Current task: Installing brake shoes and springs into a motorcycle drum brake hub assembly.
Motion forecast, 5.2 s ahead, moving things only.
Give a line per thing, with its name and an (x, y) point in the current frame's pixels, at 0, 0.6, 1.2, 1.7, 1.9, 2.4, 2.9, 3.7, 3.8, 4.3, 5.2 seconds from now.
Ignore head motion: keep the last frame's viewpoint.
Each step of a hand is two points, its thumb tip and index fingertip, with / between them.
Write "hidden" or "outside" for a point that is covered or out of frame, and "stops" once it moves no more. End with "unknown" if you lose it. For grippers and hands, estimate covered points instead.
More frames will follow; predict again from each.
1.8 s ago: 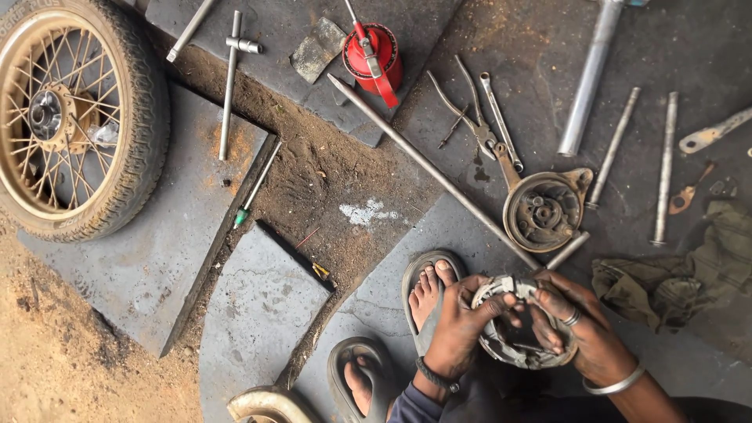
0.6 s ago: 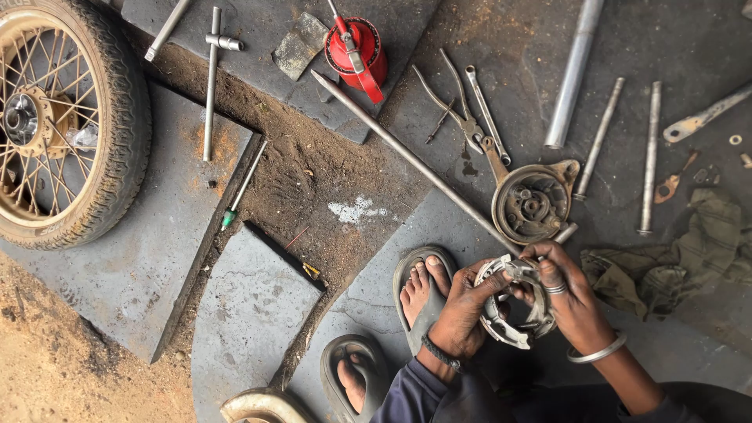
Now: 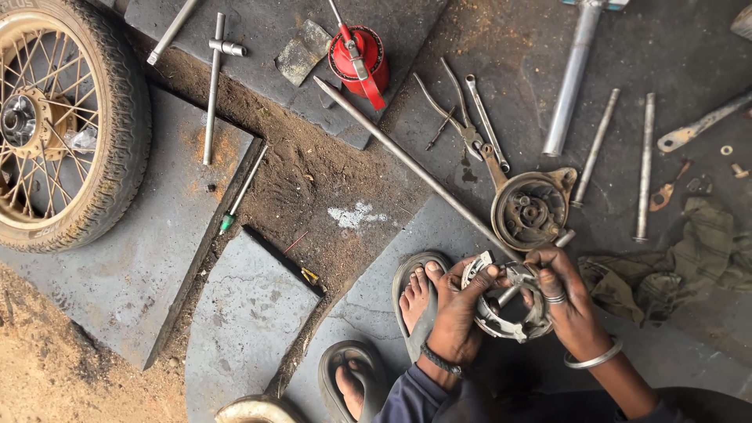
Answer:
ring-shaped brake shoe pair with springs: (510, 298) (509, 300) (510, 301) (507, 298) (507, 297) (506, 300) (513, 325) (505, 328) (503, 329) (520, 318) (555, 360)
left hand: (494, 271)/(493, 260) (502, 274)/(499, 263) (499, 278)/(501, 266) (497, 277)/(497, 265) (497, 280)/(495, 267) (479, 273)/(489, 264) (456, 269)/(494, 284) (451, 282)/(489, 287) (447, 285)/(486, 287) (498, 273)/(503, 272) (548, 327)/(557, 334)
right hand: (545, 272)/(525, 268) (535, 269)/(521, 264) (533, 268)/(521, 264) (531, 263)/(519, 261) (528, 267)/(515, 259) (531, 273)/(518, 267) (531, 284)/(516, 290) (542, 342)/(512, 304) (531, 345)/(508, 308) (525, 312)/(520, 292) (566, 370)/(566, 347)

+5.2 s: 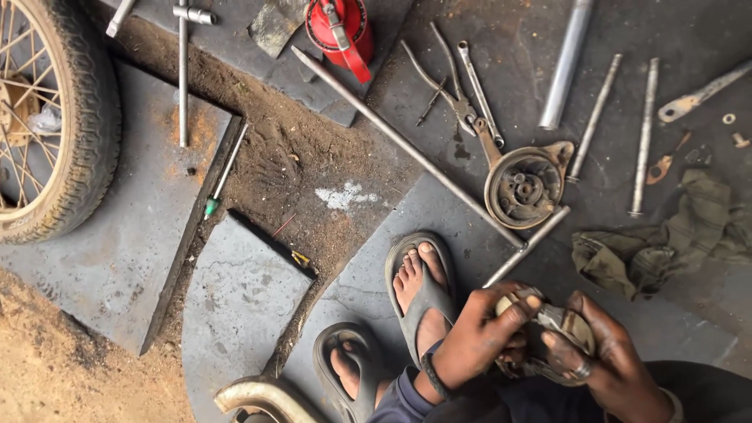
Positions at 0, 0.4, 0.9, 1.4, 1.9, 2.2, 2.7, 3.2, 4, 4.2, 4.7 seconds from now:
ring-shaped brake shoe pair with springs: (543, 337) (521, 309) (512, 301) (514, 309) (514, 296) (510, 275) (492, 260) (490, 269) (515, 287) (520, 277) (514, 279)
left hand: (536, 306)/(545, 312) (518, 283)/(513, 278) (503, 272)/(495, 266) (494, 269)/(492, 268) (500, 261)/(498, 260) (500, 255)/(494, 243) (492, 243)/(469, 231) (469, 239)/(471, 243) (485, 229)/(501, 252) (506, 239)/(517, 242) (520, 261)/(510, 246)
right hand: (553, 345)/(554, 321) (527, 309)/(531, 298) (520, 296)/(531, 288) (526, 313)/(537, 301) (524, 296)/(537, 282) (515, 272)/(521, 257) (494, 249)/(507, 246) (491, 258)/(506, 252) (531, 282)/(532, 266) (543, 261)/(543, 255) (531, 262)/(518, 257)

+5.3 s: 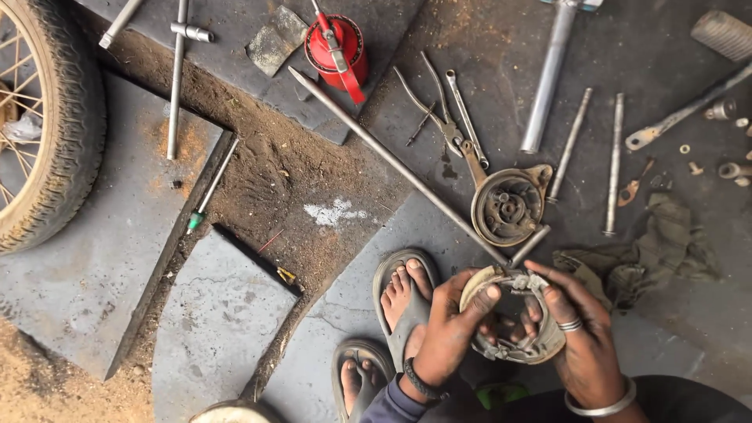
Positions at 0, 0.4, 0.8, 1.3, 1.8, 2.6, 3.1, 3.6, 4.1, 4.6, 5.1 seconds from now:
ring-shaped brake shoe pair with springs: (513, 315) (505, 319) (501, 322) (533, 378) (525, 390) (530, 314) (528, 314) (524, 316) (523, 323) (528, 324) (542, 348)
left hand: (495, 295)/(495, 278) (487, 298)/(491, 293) (490, 307)/(482, 290) (556, 393)/(540, 368) (542, 404)/(525, 370) (497, 283)/(498, 290) (511, 303)/(490, 291) (500, 300)/(493, 291) (513, 313)/(506, 298) (519, 308)/(520, 282) (537, 325)/(536, 300)
right hand: (553, 291)/(531, 268) (505, 312)/(514, 278) (509, 319)/(527, 298) (560, 374)/(543, 334) (545, 375)/(535, 338) (604, 296)/(544, 264) (593, 315)/(541, 272) (589, 320)/(529, 274) (589, 335)/(545, 284) (564, 333)/(549, 286) (565, 366)/(554, 322)

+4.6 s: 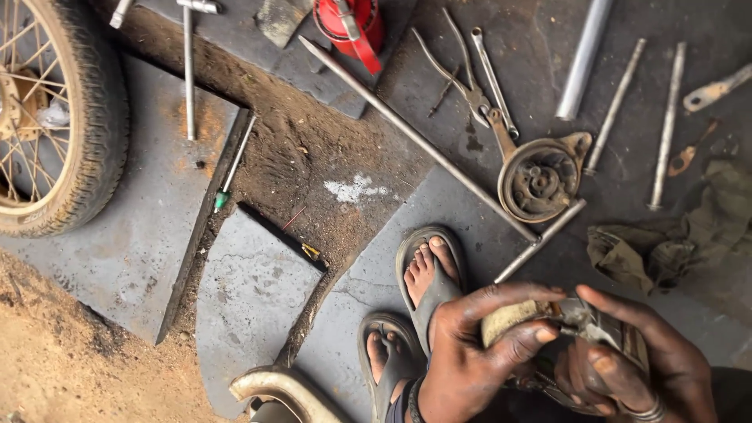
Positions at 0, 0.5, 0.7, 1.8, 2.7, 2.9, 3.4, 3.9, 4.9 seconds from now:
ring-shaped brake shoe pair with springs: (564, 348) (578, 366) (580, 367) (580, 340) (577, 331) (580, 334) (585, 304) (574, 295) (536, 281)
left hand: (554, 339)/(556, 304) (575, 358)/(575, 324) (575, 356)/(576, 323) (564, 299)/(575, 282) (572, 317)/(572, 295) (580, 324)/(582, 301) (541, 263)/(558, 245) (540, 255)/(548, 233) (502, 271)/(500, 246)
right hand: (607, 355)/(589, 298) (603, 378)/(592, 326) (603, 381)/(581, 321) (580, 321)/(593, 285) (606, 308)/(585, 287) (607, 312)/(587, 292) (639, 283)/(618, 246) (647, 279)/(604, 234) (543, 315)/(543, 289)

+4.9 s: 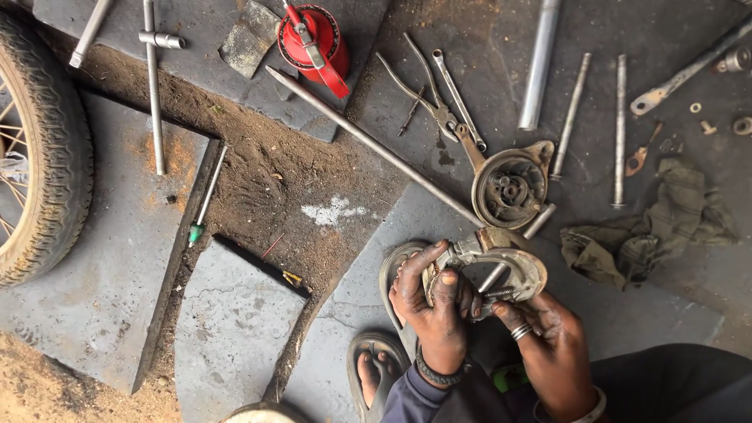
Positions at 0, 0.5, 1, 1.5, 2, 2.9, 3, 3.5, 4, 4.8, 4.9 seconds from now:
ring-shaped brake shoe pair with springs: (485, 275) (467, 267) (467, 270) (471, 279) (462, 262) (465, 260) (465, 261) (473, 257) (486, 311) (518, 306) (531, 309)
left hand: (450, 268)/(448, 246) (426, 262)/(425, 235) (430, 262)/(424, 255) (438, 289)/(431, 264) (432, 258)/(433, 242) (432, 258)/(439, 239) (433, 258)/(440, 239) (444, 263)/(442, 242) (461, 318)/(443, 290) (480, 265)/(469, 255) (476, 227)/(459, 215)
right hand: (498, 308)/(497, 283) (496, 293)/(487, 271) (503, 292)/(499, 272) (515, 294)/(511, 279) (513, 284)/(506, 273) (524, 284)/(516, 263) (525, 283)/(517, 262) (550, 271)/(530, 252) (513, 292)/(499, 292) (519, 280)/(511, 279) (524, 281)/(527, 278)

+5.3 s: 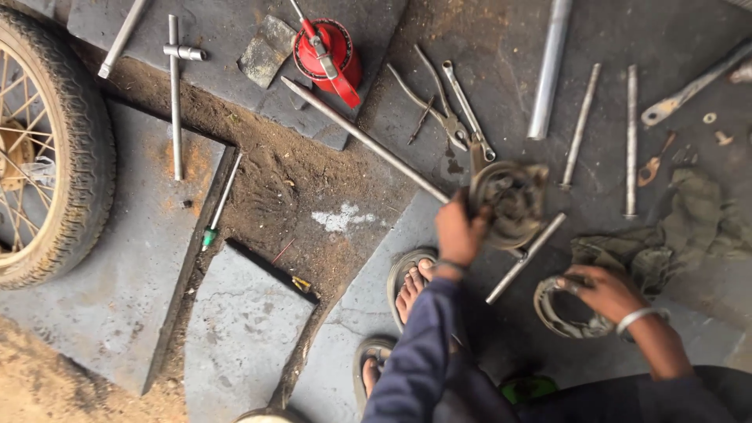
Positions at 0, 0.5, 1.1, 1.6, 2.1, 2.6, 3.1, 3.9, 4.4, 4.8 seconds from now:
ring-shaped brake shoe pair with springs: (576, 305) (539, 363) (539, 363) (539, 363) (539, 363) (539, 363) (539, 363) (539, 363) (605, 287) (550, 348)
round brake backing plate with lever arm: (506, 206) (441, 250) (434, 249) (438, 238) (441, 250) (440, 251) (441, 252) (437, 250) (444, 255) (444, 255)
left hand: (485, 208)/(471, 192) (425, 234)/(425, 218) (418, 237)/(422, 220) (411, 224)/(410, 208) (411, 242)/(412, 219) (416, 241)/(411, 224) (415, 241)/(409, 224) (416, 240)/(407, 222) (410, 261)/(406, 254) (505, 332)/(506, 310)
right hand: (557, 282)/(563, 280) (484, 209)/(439, 198) (480, 221)/(457, 204) (482, 213)/(459, 198) (484, 216)/(458, 203) (482, 212)/(458, 199) (478, 207)/(460, 199) (531, 252)/(529, 228) (634, 264)/(649, 229) (593, 295)/(582, 264)

